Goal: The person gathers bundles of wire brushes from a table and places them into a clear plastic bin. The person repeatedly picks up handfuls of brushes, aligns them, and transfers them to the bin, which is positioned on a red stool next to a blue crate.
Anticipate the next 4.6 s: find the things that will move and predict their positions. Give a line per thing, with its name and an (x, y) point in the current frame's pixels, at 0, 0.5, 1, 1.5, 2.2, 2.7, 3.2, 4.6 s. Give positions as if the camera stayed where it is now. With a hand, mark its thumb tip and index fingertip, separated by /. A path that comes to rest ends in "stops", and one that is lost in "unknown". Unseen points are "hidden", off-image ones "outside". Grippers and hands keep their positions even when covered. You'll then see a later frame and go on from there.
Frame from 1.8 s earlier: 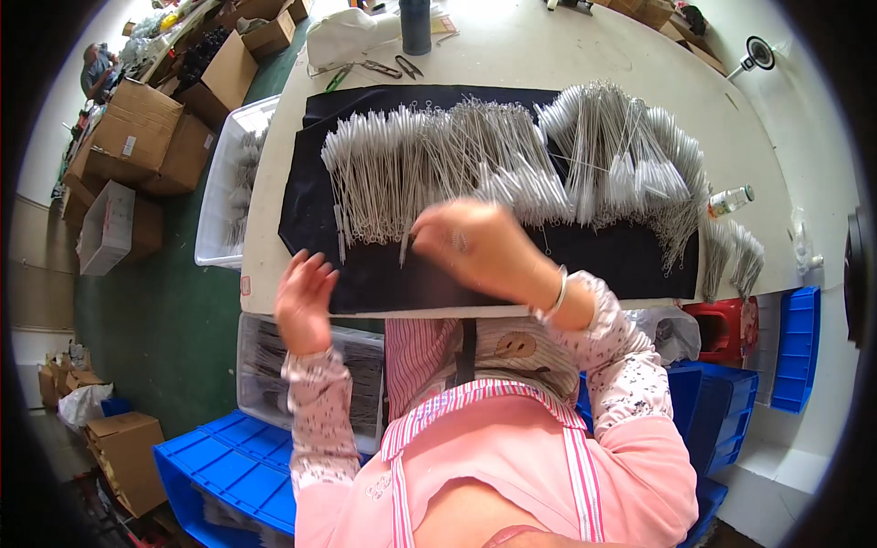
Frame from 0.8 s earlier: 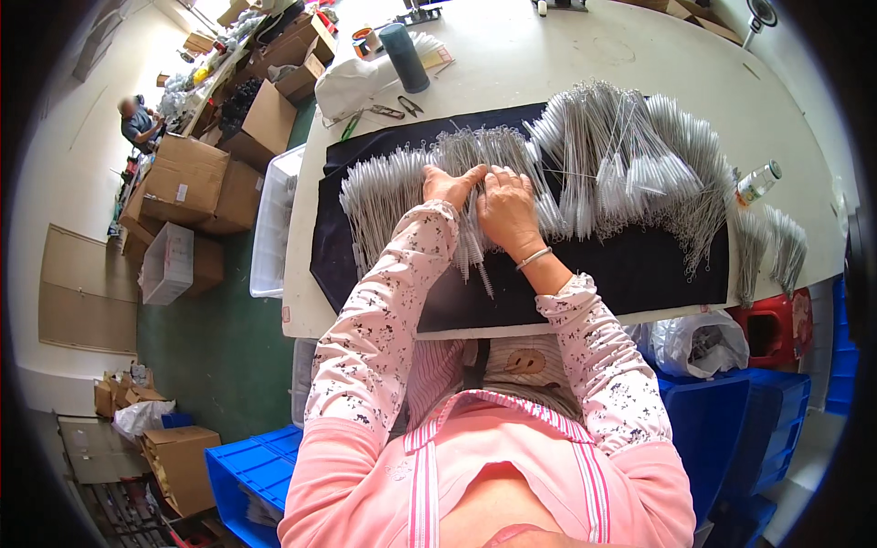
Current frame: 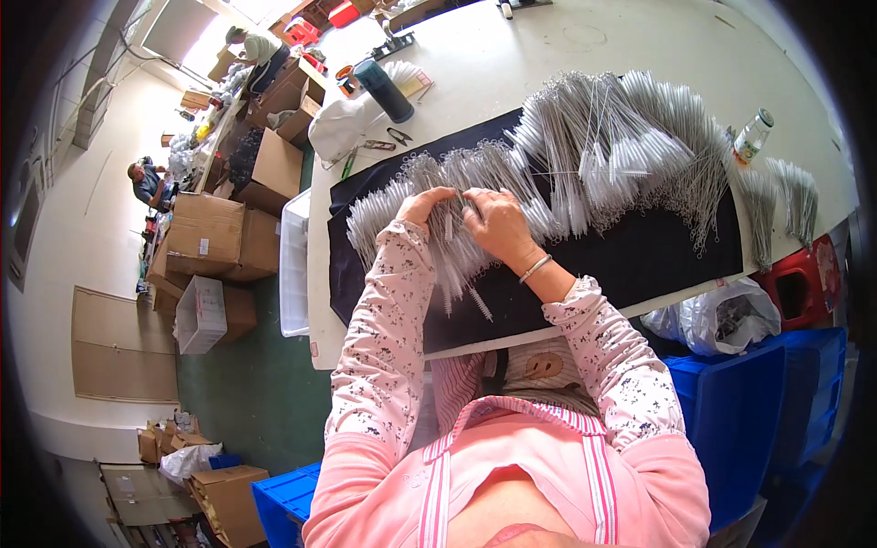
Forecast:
large bundle of white-bristled wire brushes: (454, 236) (446, 239) (442, 242) (427, 265) (327, 307) (297, 326) (307, 322) (291, 348)
left hand: (450, 189)/(451, 194) (432, 182)/(439, 186) (428, 189)/(429, 194) (392, 224)/(402, 235) (267, 299)/(287, 298) (306, 294)/(296, 296) (308, 278)/(287, 272) (346, 344)/(335, 344)
right hand: (468, 210)/(472, 190) (490, 188)/(494, 185) (455, 196)/(455, 180) (464, 212)/(446, 203) (447, 221)/(431, 195) (361, 273)/(364, 269) (241, 327)/(238, 305) (351, 312)/(351, 334)

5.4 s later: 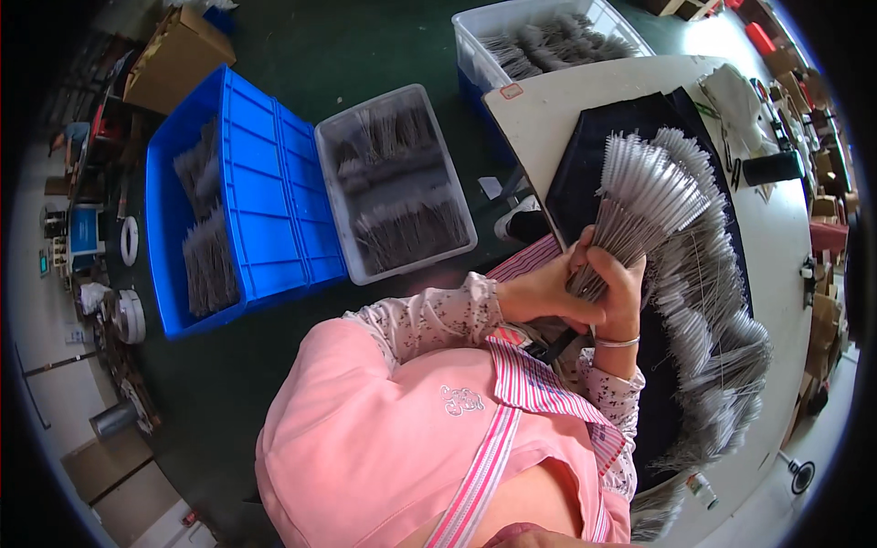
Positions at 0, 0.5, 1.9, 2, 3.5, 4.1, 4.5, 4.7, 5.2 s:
large bundle of white-bristled wire brushes: (628, 222) (584, 200) (605, 201) (608, 207) (620, 229) (616, 226) (612, 235) (613, 229) (621, 232)
left hand: (598, 310)/(601, 241) (563, 281)/(575, 256) (557, 262)/(568, 236) (557, 265)/(568, 240) (589, 263)/(589, 242) (589, 271)/(584, 248) (579, 276)/(570, 248) (576, 268)/(574, 244) (587, 258)/(588, 236)
right hand: (594, 252)/(594, 233) (606, 222)/(605, 208) (581, 222)/(579, 201) (590, 231)/(586, 212) (616, 238)/(618, 229) (623, 238)/(620, 228) (620, 248)/(620, 229) (622, 244)/(618, 228) (634, 242)/(626, 228)

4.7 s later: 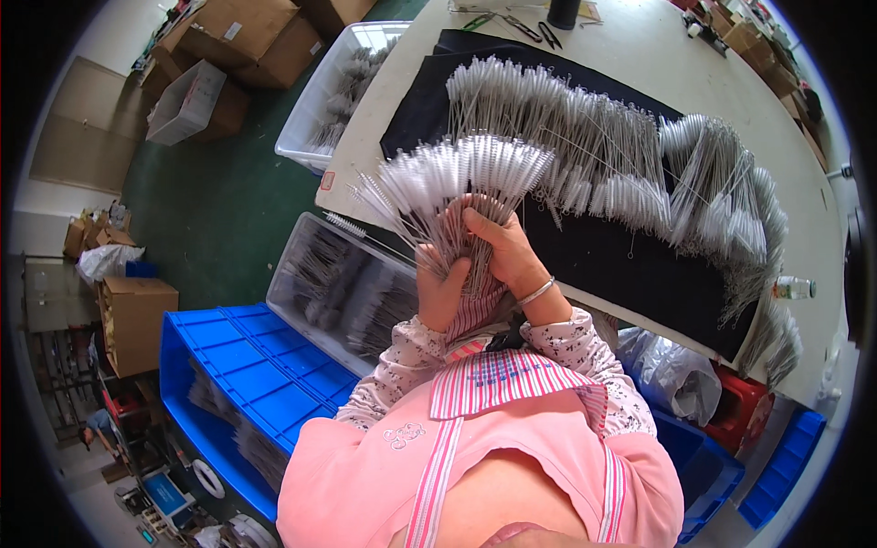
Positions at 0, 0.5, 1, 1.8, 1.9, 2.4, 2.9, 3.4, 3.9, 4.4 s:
large bundle of white-bristled wire brushes: (460, 205) (466, 201) (473, 197) (488, 231) (487, 235) (483, 264) (506, 258) (516, 260) (513, 257) (494, 248)
small bundle of white-bristled wire brushes: (761, 337) (761, 337) (761, 337) (761, 337) (761, 337) (761, 337) (761, 337) (758, 344) (747, 350) (758, 319)
left hand: (467, 258)/(451, 243) (458, 248)/(453, 228) (459, 237)/(456, 242) (502, 299)/(503, 274) (506, 309)/(508, 290) (506, 317)/(507, 307) (515, 313)/(515, 304) (525, 313)/(524, 303) (523, 313)/(527, 301) (529, 291)/(521, 276)
right hand: (469, 212)/(460, 202) (478, 200)/(466, 195) (483, 201)/(479, 194) (493, 263)/(460, 232) (482, 271)/(457, 242) (567, 267)/(569, 246) (745, 332)/(760, 351) (741, 363)/(745, 366) (726, 369)/(735, 369) (727, 319)/(727, 320)

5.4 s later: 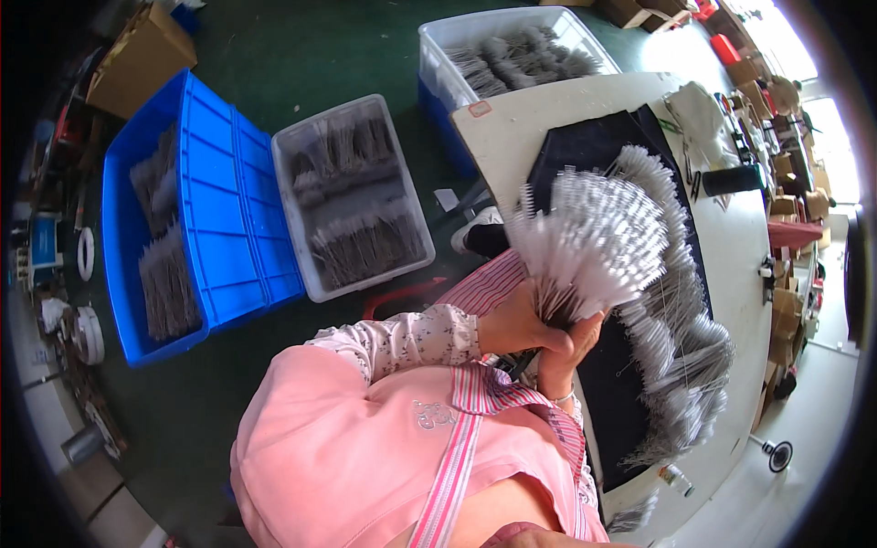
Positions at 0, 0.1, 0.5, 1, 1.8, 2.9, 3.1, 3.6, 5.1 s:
large bundle of white-bristled wire brushes: (575, 258) (570, 252) (576, 229) (576, 151) (564, 146) (401, 101) (346, 142) (306, 174) (307, 148)
small bundle of white-bristled wire brushes: (606, 263) (604, 256) (597, 230) (577, 155) (566, 150) (411, 94) (360, 138) (314, 175) (313, 148)
left hand: (575, 347)/(586, 286) (576, 342)/(588, 275) (598, 311)/(608, 267) (594, 125)/(611, 127) (579, 113)/(592, 109) (447, 123)/(455, 130) (391, 167)/(384, 165) (335, 197)/(324, 197) (318, 162)/(282, 178)
right hand: (593, 314)/(582, 274) (592, 311)/(592, 269) (582, 283)/(609, 250) (591, 132)/(592, 125) (584, 107)/(587, 114) (446, 207)/(444, 178) (434, 141)/(434, 126) (450, 132)/(461, 127) (462, 145)/(463, 128)

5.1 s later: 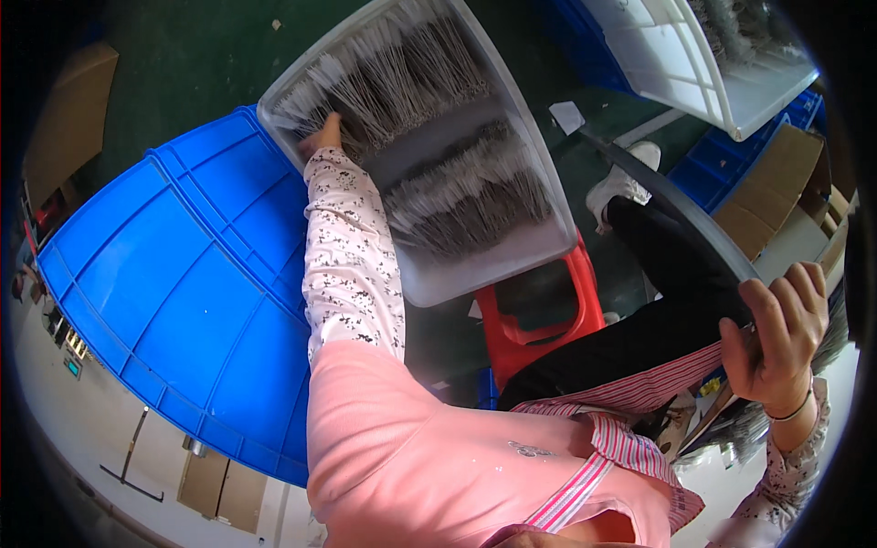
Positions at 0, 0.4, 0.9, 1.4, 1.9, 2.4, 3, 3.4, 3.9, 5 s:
large bundle of white-bristled wire brushes: (318, 110) (340, 93) (337, 134) stops
small bundle of white-bristled wire brushes: (329, 104) (351, 91) (352, 126) stops
few loose wire brushes: hidden hidden hidden hidden (748, 412) (748, 412) (734, 391) (742, 395) (799, 368) (809, 324)
left hand: (344, 105)/(297, 144) (372, 81)/(302, 123) (352, 153)/(322, 176) (478, 247)/(462, 239) (532, 292)/(507, 255) (744, 407)/(746, 398) (756, 372)/(752, 359) (767, 373)/(760, 363) (813, 353)/(812, 330) (809, 315)/(807, 301)
right hand: (736, 322)/(754, 289) (765, 320)/(767, 286) (737, 289)/(753, 287) (712, 255)/(707, 224) (674, 450)/(682, 449) (783, 388)/(792, 383) (798, 405)/(795, 402) (804, 349)/(796, 343) (802, 332)/(798, 325) (811, 324)/(804, 323)

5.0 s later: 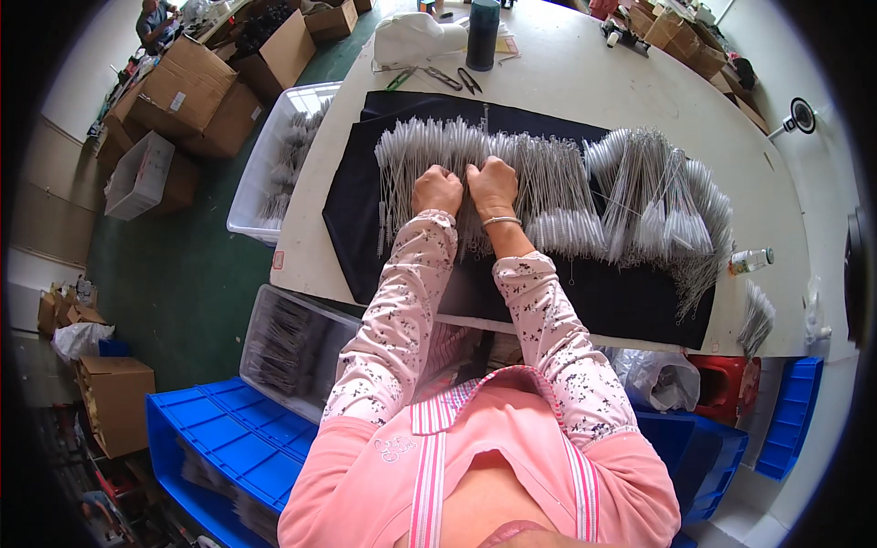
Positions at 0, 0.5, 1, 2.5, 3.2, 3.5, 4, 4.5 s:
few loose wire brushes: (452, 175) (453, 171) (445, 172) hidden (502, 156) (510, 163) hidden hidden
left hand: (451, 174)/(445, 176) (452, 170)/(444, 167) (444, 172)/(440, 176) (469, 240)/(473, 230) (511, 159)/(515, 170) (519, 161)/(512, 171) (507, 165)/(506, 172) (515, 162)/(513, 173)
right hand: (473, 166)/(485, 170) (475, 161)/(489, 165) (473, 165)/(484, 169) (425, 254)/(422, 225) (564, 181)/(584, 189) (554, 182)/(574, 191) (559, 179)/(577, 184) (545, 178)/(565, 181)

